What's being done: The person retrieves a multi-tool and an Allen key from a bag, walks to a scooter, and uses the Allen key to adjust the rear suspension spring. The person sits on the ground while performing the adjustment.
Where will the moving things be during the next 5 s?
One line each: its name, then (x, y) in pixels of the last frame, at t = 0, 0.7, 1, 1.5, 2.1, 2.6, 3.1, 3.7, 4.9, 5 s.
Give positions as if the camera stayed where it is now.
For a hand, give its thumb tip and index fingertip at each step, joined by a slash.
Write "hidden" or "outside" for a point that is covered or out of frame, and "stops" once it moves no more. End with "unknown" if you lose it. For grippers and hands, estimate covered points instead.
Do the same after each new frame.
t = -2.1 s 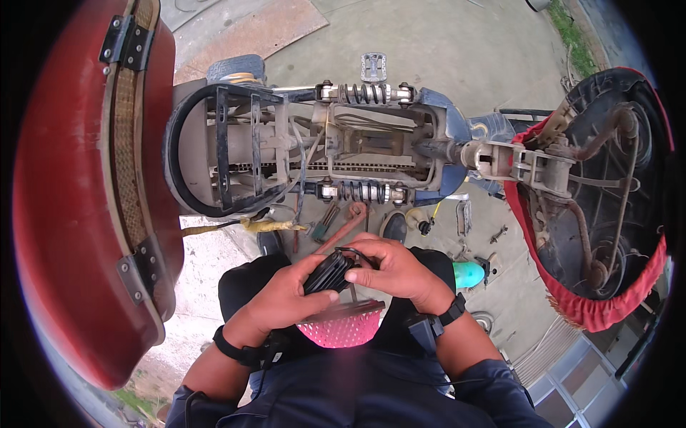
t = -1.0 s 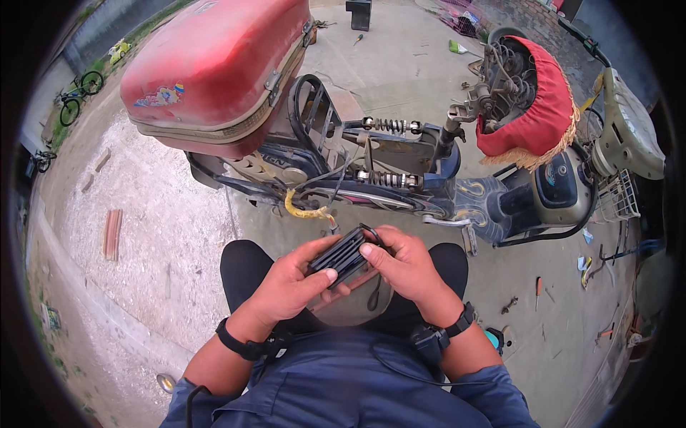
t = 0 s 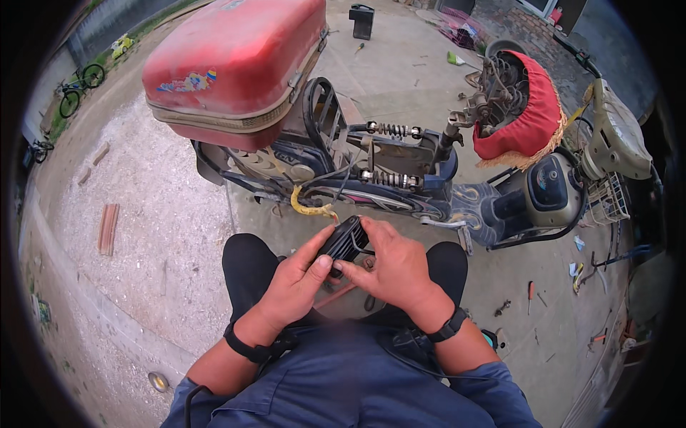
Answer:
black folding multi-tool: (343, 243) (346, 251) (350, 253) (354, 251) (345, 248) (345, 251) (356, 256) (346, 254) (353, 259) (349, 259)
black L-shaped Allen key: (362, 249) (375, 230) (376, 230) (379, 230) (381, 230) (374, 242) (365, 242) (354, 243) (361, 231) (357, 237)
left hand: (326, 257)/(330, 229) (327, 260)/(332, 236) (326, 260)/(337, 238) (335, 265)/(341, 234) (331, 257)/(337, 232) (332, 261)/(337, 237) (345, 262)/(353, 240) (342, 260)/(355, 244) (346, 257)/(356, 241) (346, 255)/(357, 241)
right hand: (340, 267)/(363, 219) (371, 240)/(373, 227) (387, 212)/(378, 222) (389, 210)/(377, 228) (378, 235)/(364, 236) (368, 253)/(365, 236) (368, 238)/(345, 228) (343, 261)/(338, 239) (351, 245)/(347, 238) (345, 251)/(343, 240)

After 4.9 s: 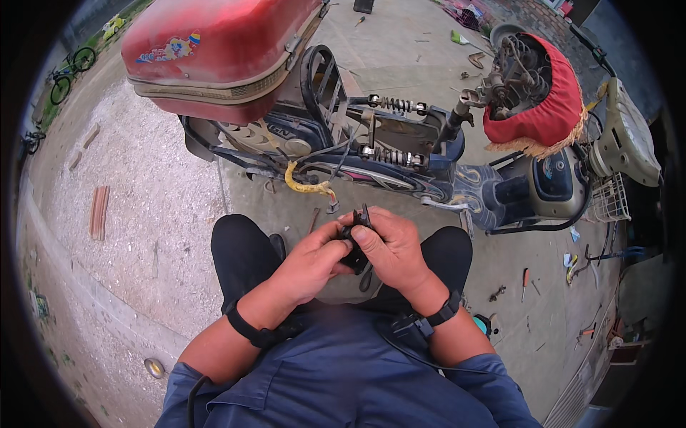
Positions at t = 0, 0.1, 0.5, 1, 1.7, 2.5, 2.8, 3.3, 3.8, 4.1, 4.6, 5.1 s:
black folding multi-tool: (354, 245) (349, 245) (348, 241) (367, 238) (383, 229) (371, 236) (368, 231) (346, 250) (349, 253) (351, 258) stops
black L-shaped Allen key: (364, 215) (359, 222) (360, 218) hidden hidden hidden hidden (390, 259) (386, 277) (385, 281) (388, 272) (387, 277)
left hand: (346, 242)/(357, 224) (346, 240)/(357, 224) (343, 242)/(357, 220) (342, 253)/(349, 220) (346, 268)/(349, 257) (354, 260)/(343, 256) (349, 255)/(341, 246) (340, 262)/(341, 251) (346, 276)/(350, 261) (350, 284)/(357, 270) (352, 278)/(359, 270) (359, 286)/(361, 272)
right hand: (352, 231)/(347, 221) (347, 237)/(344, 225) (345, 234)/(343, 221) (384, 201)/(365, 207) (410, 187)/(388, 197) (396, 194)/(374, 202) (398, 193)/(373, 200) (387, 272)/(385, 267) (392, 286)/(378, 274) (395, 292)/(379, 278) (402, 283)/(391, 272) (381, 287)/(385, 274)

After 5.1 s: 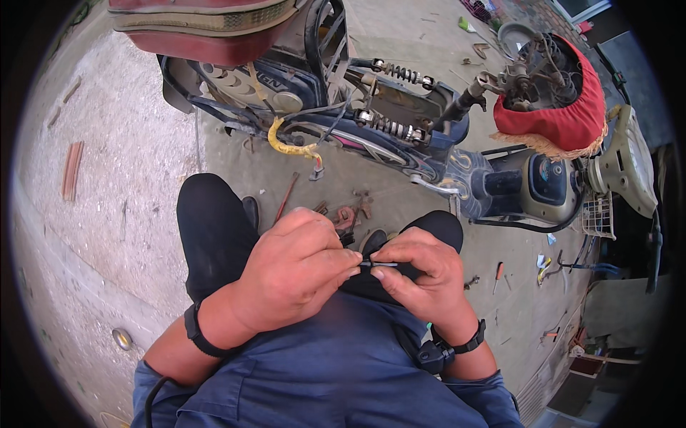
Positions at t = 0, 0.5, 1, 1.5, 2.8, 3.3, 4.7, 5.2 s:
black folding multi-tool: (344, 241) (346, 247) (347, 254) (349, 260) (359, 175) (361, 167) (355, 168) (355, 167)
black L-shaped Allen key: (383, 264) (380, 266) (380, 267) (370, 243) hidden hidden hidden hidden
left hand: (349, 272)/(355, 257) (349, 272)/(356, 258) (349, 273)/(356, 260) (339, 253)/(336, 241) (354, 141)/(356, 146) (352, 140)/(356, 144) (369, 170)/(351, 159) (370, 168)/(352, 158)
right hand: (373, 274)/(380, 260) (371, 275)/(379, 260) (372, 276)/(377, 261) (361, 248)/(367, 237) (371, 193)/(374, 201) (388, 191)/(391, 189) (386, 178)/(385, 176) (395, 167)/(390, 173)

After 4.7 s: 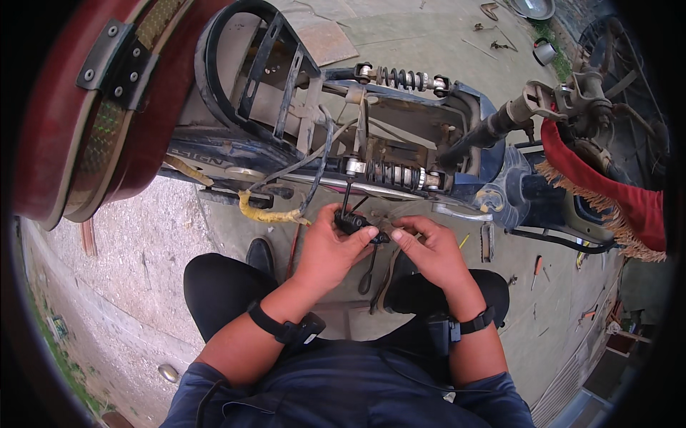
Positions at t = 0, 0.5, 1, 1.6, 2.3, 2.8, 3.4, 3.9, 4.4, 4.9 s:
black L-shaped Allen key: hidden hidden (410, 220) (356, 282) (415, 120) (380, 125) (378, 128) (378, 132) (388, 131) (396, 133)
right hand: (396, 235)/(397, 224) (407, 221)/(402, 224) (460, 209)/(454, 171) (376, 295)/(365, 278) (394, 140)/(399, 133) (376, 134)/(380, 127) (370, 135)/(372, 129) (366, 138)/(369, 131) (380, 132)/(376, 132) (386, 134)/(378, 132)

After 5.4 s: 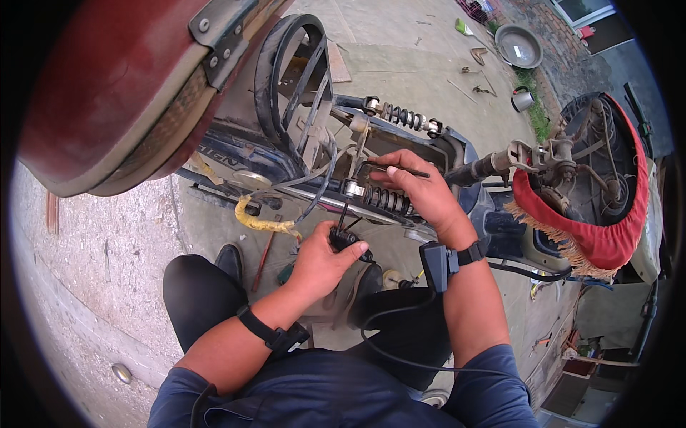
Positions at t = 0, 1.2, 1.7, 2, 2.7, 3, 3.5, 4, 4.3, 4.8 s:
left hand: (362, 244)/(344, 232) (359, 243)/(341, 229) (356, 247)/(338, 225) (345, 245)/(334, 225) (349, 244)/(330, 225) (355, 241)/(344, 229) (349, 231)/(353, 226) (355, 246)/(333, 223) (353, 250)/(333, 226) (352, 236)/(347, 229)

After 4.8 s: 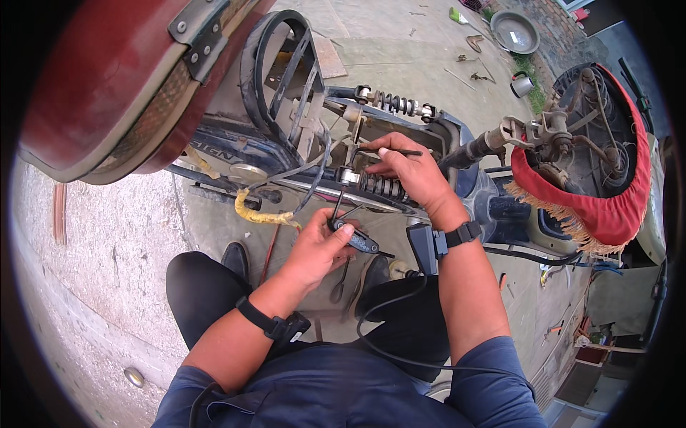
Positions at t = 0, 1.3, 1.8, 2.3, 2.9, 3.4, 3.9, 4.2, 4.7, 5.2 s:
black folding multi-tool: (354, 236) (351, 235) (354, 234) (359, 233) (341, 235) (356, 238) (357, 232) (347, 230) stops
left hand: (351, 224)/(347, 218) (351, 226)/(343, 217) (337, 217)/(347, 216) (352, 222)/(352, 216) (350, 241)/(333, 217) (353, 227)/(347, 217) (346, 219)/(353, 213) (362, 234)/(345, 218) (352, 237)/(333, 212) (357, 239)/(338, 223)

